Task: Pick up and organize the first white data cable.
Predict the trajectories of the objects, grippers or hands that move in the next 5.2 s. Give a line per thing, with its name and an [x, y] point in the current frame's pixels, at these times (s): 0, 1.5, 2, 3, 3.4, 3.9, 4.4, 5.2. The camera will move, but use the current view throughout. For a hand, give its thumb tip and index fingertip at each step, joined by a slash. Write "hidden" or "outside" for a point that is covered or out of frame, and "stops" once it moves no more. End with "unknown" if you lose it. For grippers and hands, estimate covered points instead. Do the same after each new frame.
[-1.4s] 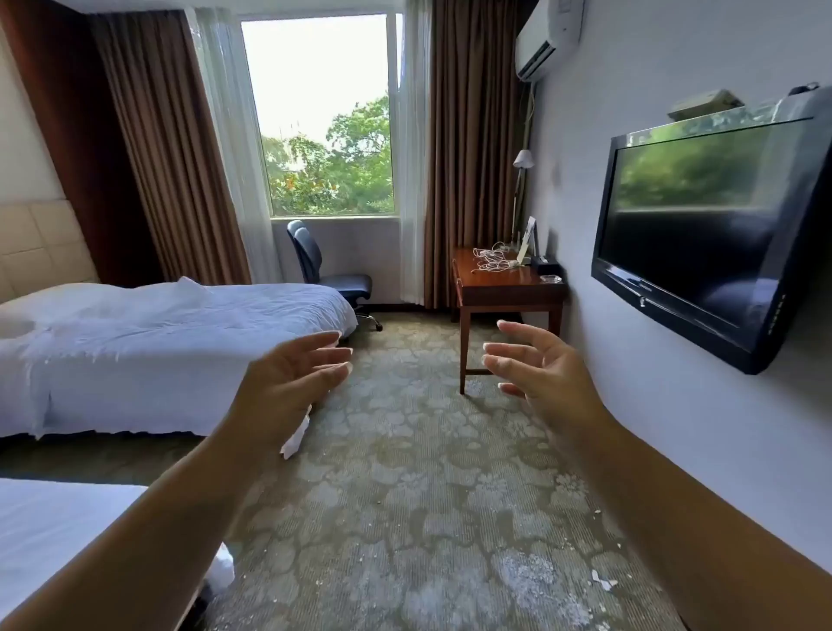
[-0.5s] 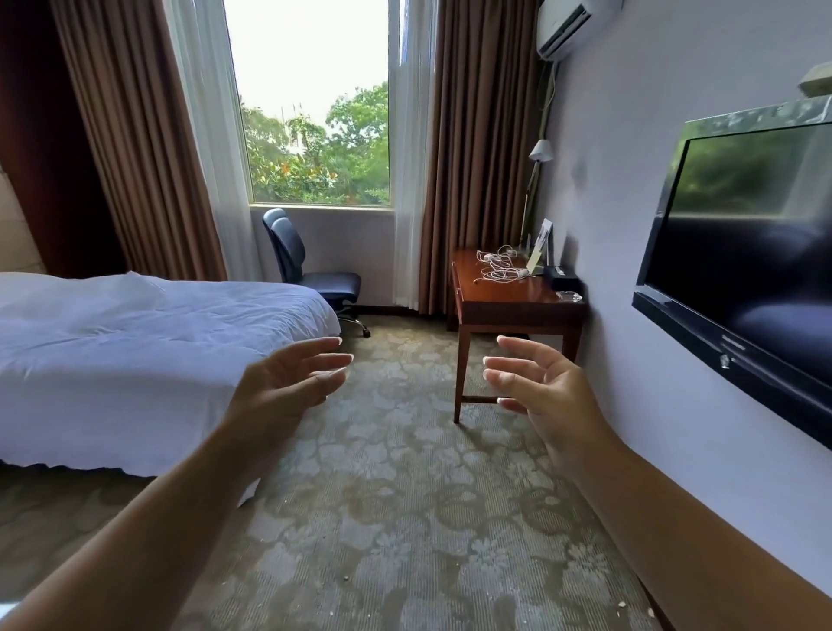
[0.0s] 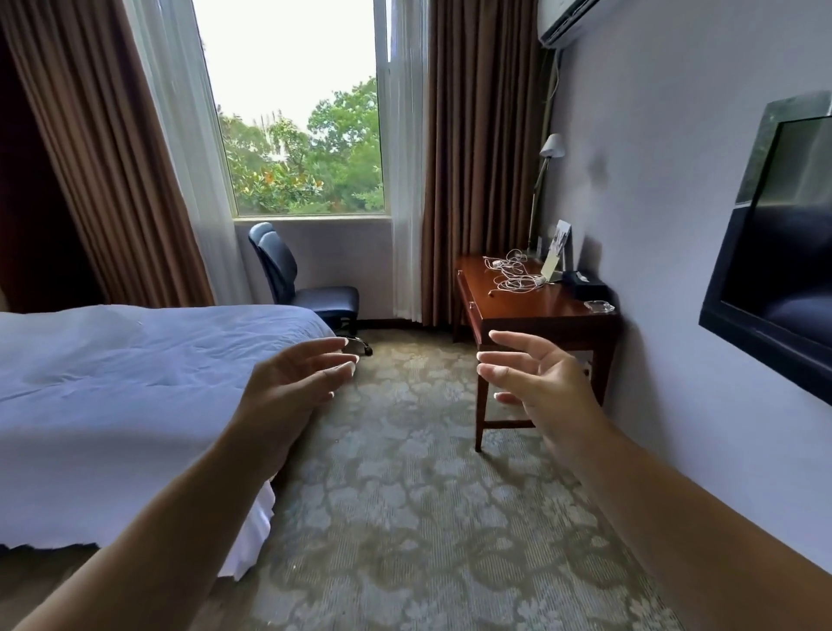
left hand: [352, 367]/[352, 341] [407, 248]/[407, 245] [377, 224]/[370, 210] [386, 214]/[387, 210] [409, 215]/[410, 215] [423, 206]/[426, 203] [464, 217]/[470, 210] [498, 250]/[506, 251]
right hand: [478, 368]/[486, 334] [450, 255]/[452, 248] [414, 228]/[416, 220] [412, 218]/[414, 216] [429, 223]/[430, 221] [441, 214]/[444, 209] [473, 226]/[479, 223] [495, 271]/[510, 273]

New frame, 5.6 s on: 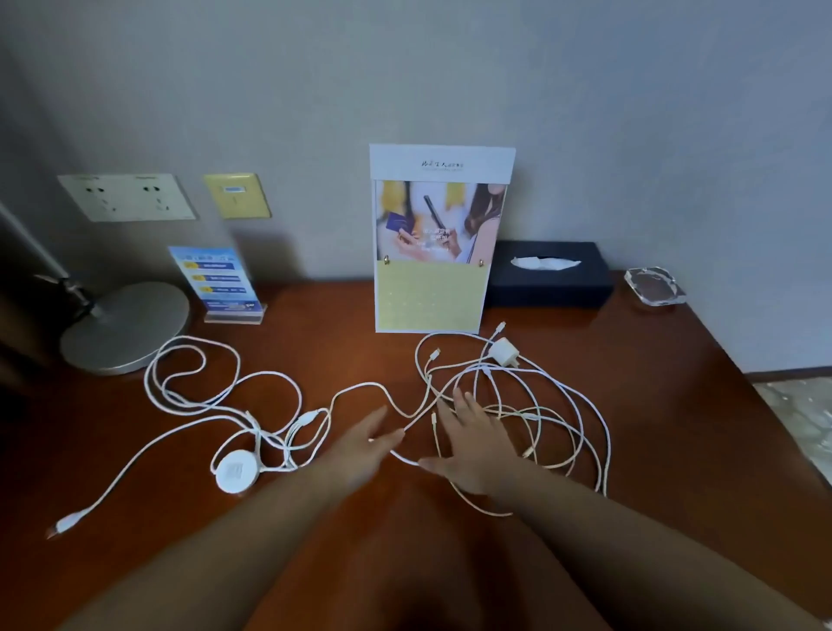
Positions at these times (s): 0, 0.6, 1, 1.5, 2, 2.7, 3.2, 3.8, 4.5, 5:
white USB data cable: [408, 459] [456, 465] [467, 372] [439, 208] [394, 124] [410, 184] [397, 131] [393, 254] [347, 311] [403, 255]
left hand: [401, 428]/[390, 404] [430, 467]/[418, 414] [423, 397]/[418, 378] [389, 290]/[397, 309] [356, 175]/[379, 192] [292, 105]/[246, 163] [205, 175]/[254, 216] [312, 319]/[287, 302] [319, 197]/[348, 214] [208, 211]/[239, 198]
right hand: [420, 456]/[439, 392] [475, 452]/[488, 409] [497, 351]/[491, 337] [475, 244]/[466, 248] [381, 324]/[379, 285] [473, 289]/[491, 303] [491, 217]/[489, 246] [476, 204]/[435, 233] [320, 295]/[335, 318] [509, 295]/[483, 287]

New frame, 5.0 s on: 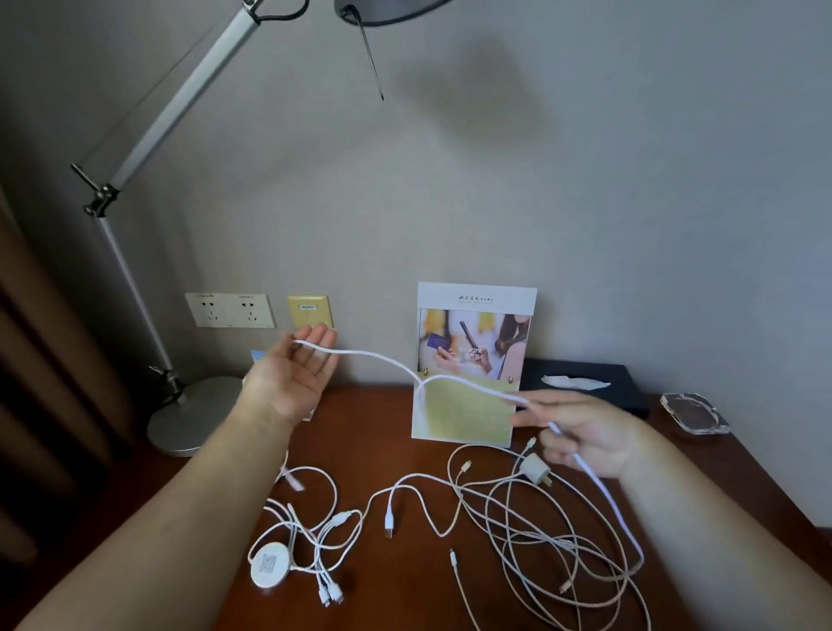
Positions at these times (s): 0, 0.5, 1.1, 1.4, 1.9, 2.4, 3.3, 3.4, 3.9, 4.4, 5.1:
white USB data cable: [435, 377] [462, 352] [394, 365] [413, 384] [382, 445] [428, 500] [390, 488] [390, 486] [407, 471] [407, 478] [397, 469]
left hand: [296, 333]/[319, 325] [279, 332]/[306, 330] [379, 321]/[403, 328] [421, 319]/[449, 324] [398, 353]/[415, 323] [431, 445]/[451, 422] [462, 449]/[495, 436] [456, 423]/[485, 414] [417, 384]/[418, 346] [422, 382]/[439, 390] [395, 350]/[423, 366]
right hand: [521, 415]/[503, 405] [627, 366]/[617, 355] [440, 359]/[437, 318] [424, 322]/[391, 233] [414, 379]/[404, 392] [419, 468]/[429, 480] [435, 401]/[461, 405] [435, 392]/[448, 410] [409, 442]/[413, 472] [456, 377]/[438, 324] [410, 436]/[401, 437]

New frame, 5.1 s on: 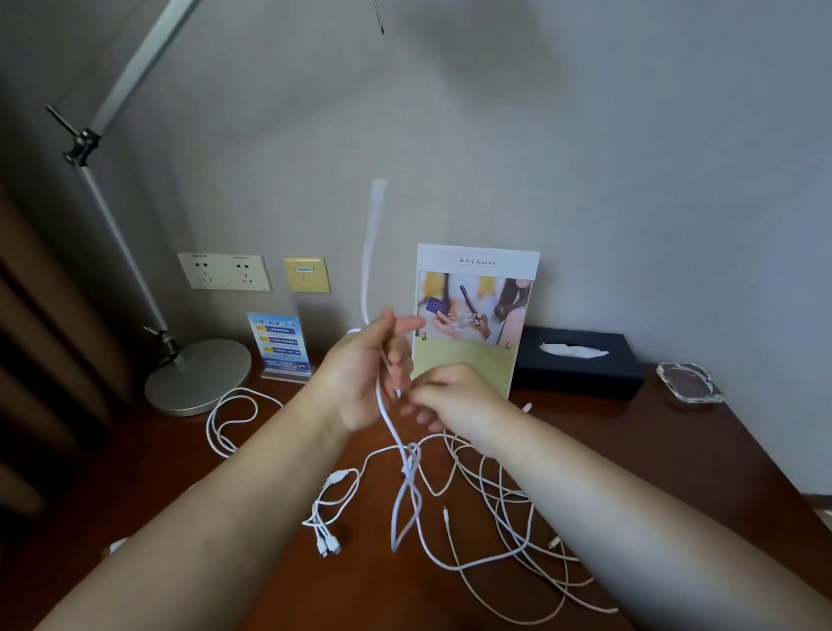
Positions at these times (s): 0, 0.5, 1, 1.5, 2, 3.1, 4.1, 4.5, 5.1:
white USB data cable: [394, 427] [391, 454] [408, 437] [416, 442] [402, 427] [414, 414] [428, 426] [410, 409] [446, 411]
left hand: [393, 309]/[421, 324] [452, 339]/[449, 405] [428, 340]/[452, 342] [448, 365]/[445, 400] [354, 306]/[381, 357] [384, 347]/[405, 336] [437, 354]/[471, 438] [393, 320]/[421, 316] [459, 363]/[459, 444]
right hand: [407, 395]/[398, 396] [434, 332]/[420, 308] [414, 409]/[404, 419] [446, 415]/[413, 400] [399, 423]/[395, 409] [413, 449]/[408, 406] [443, 388]/[453, 400] [402, 410]/[416, 452] [459, 397]/[447, 397]

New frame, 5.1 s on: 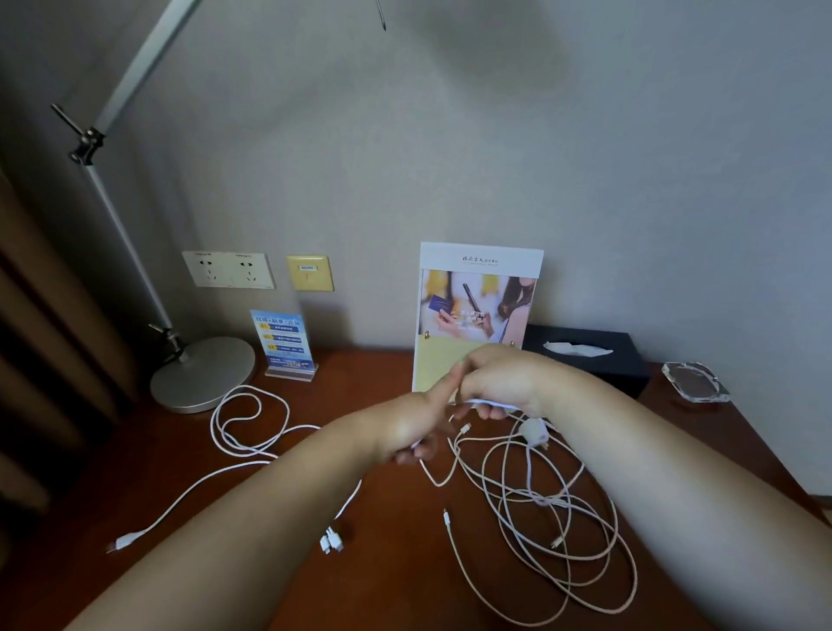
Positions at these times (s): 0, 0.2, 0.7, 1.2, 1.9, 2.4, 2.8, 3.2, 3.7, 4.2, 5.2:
white USB data cable: [449, 410] [416, 381] [408, 432] [395, 416] [422, 446] [410, 390] [417, 394] [422, 396] [429, 387] [399, 362] [431, 400]
left hand: [461, 362]/[461, 443] [438, 340]/[440, 399] [458, 364]/[485, 389] [416, 355]/[431, 398] [474, 396]/[466, 459] [427, 351]/[441, 375] [418, 327]/[424, 351] [432, 352]/[414, 378] [424, 366]/[423, 371] [387, 355]/[380, 353] [426, 387]/[432, 384]
right hand: [461, 396]/[449, 396] [432, 380]/[427, 389] [418, 466]/[430, 468] [440, 379]/[446, 396] [463, 428]/[476, 431] [423, 401]/[411, 388] [426, 417]/[429, 415] [428, 418]/[425, 417] [436, 412]/[432, 410] [457, 405]/[466, 409] [439, 389]/[440, 376]

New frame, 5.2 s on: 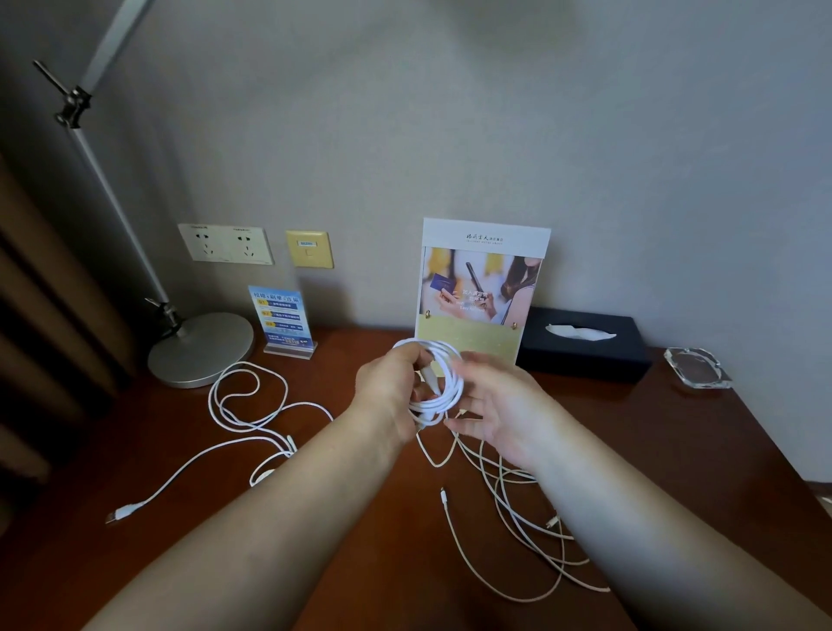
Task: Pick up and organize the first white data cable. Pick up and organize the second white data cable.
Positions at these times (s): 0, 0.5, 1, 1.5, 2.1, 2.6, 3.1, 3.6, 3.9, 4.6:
white USB data cable: [432, 380] [431, 383] [444, 374] [435, 400] [436, 409] [427, 431] [401, 434] [370, 379] [365, 394] [363, 390]
left hand: [427, 366]/[433, 363] [419, 368]/[414, 372] [437, 368]/[441, 364] [456, 421]/[458, 380] [436, 412]/[437, 396] [419, 439]/[423, 414] [396, 449]/[384, 438] [365, 388]/[349, 384] [356, 394]/[341, 391] [340, 402]/[339, 391]
right hand: [439, 368]/[441, 356] [427, 387]/[426, 376] [472, 338]/[488, 356] [446, 376]/[451, 378] [452, 388]/[457, 387] [444, 420]/[436, 428] [419, 435]/[418, 434] [384, 381]/[389, 378] [377, 394]/[384, 396] [419, 400]/[424, 390]

